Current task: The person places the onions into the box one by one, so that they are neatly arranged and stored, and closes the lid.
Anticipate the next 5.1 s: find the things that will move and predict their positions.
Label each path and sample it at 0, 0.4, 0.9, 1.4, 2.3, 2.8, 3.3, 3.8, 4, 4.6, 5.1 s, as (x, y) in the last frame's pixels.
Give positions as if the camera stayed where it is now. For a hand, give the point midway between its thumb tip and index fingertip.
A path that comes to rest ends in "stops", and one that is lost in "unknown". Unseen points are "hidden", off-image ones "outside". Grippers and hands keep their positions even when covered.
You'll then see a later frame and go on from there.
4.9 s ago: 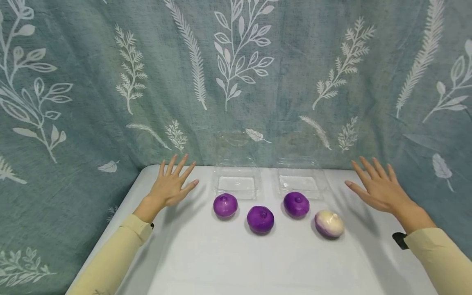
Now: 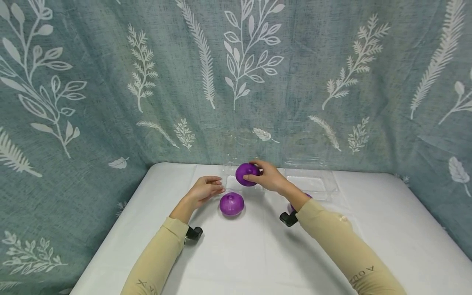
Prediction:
dark purple onion: (248, 175) (245, 174) (239, 176) (236, 180) stops
right hand: (251, 168) (249, 168) (243, 171) (241, 173) (245, 170) (253, 174) (257, 181) (256, 193) (252, 197) (242, 199) (238, 200)

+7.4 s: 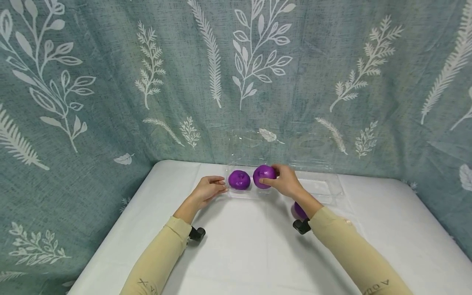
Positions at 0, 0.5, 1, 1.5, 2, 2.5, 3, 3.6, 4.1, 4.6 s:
right hand: (269, 174) (265, 176) (265, 177) (269, 169) (275, 154) (276, 145) (277, 145) (280, 151) (278, 160) (277, 170)

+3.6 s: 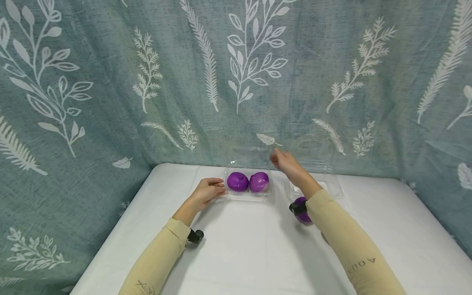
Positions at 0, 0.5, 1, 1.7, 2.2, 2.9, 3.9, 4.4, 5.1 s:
right hand: (277, 153) (276, 162) (275, 171) (273, 177) (274, 178) (275, 185) (274, 185) (276, 185) (298, 187)

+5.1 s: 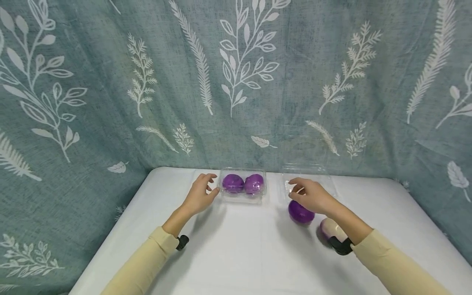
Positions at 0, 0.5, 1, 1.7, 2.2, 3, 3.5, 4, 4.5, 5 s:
white and purple onion: (333, 232) (333, 232) (333, 232) (333, 232) (337, 231) (337, 230) (328, 211) (316, 193) (310, 185) (301, 183)
left hand: (225, 181) (245, 179) (266, 174) (283, 177) (287, 187) stops
right hand: (291, 188) (324, 195) (343, 212) (344, 222) (341, 225) (336, 222) (327, 205) (317, 188) (311, 180) (303, 178)

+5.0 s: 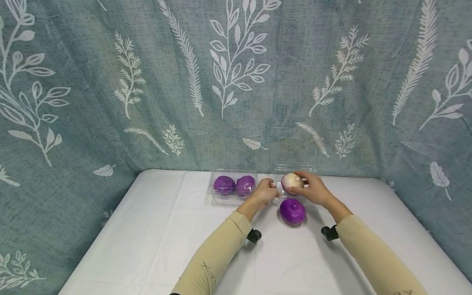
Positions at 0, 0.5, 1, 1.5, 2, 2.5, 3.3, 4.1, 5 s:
dark purple onion: (293, 211) (293, 211) (293, 211) (293, 211) (293, 211) (293, 211) (292, 212) (294, 213) (312, 193)
right hand: (295, 179) (290, 179) (289, 178) (299, 177) (307, 183) (308, 194) (298, 207) (298, 208) (314, 192)

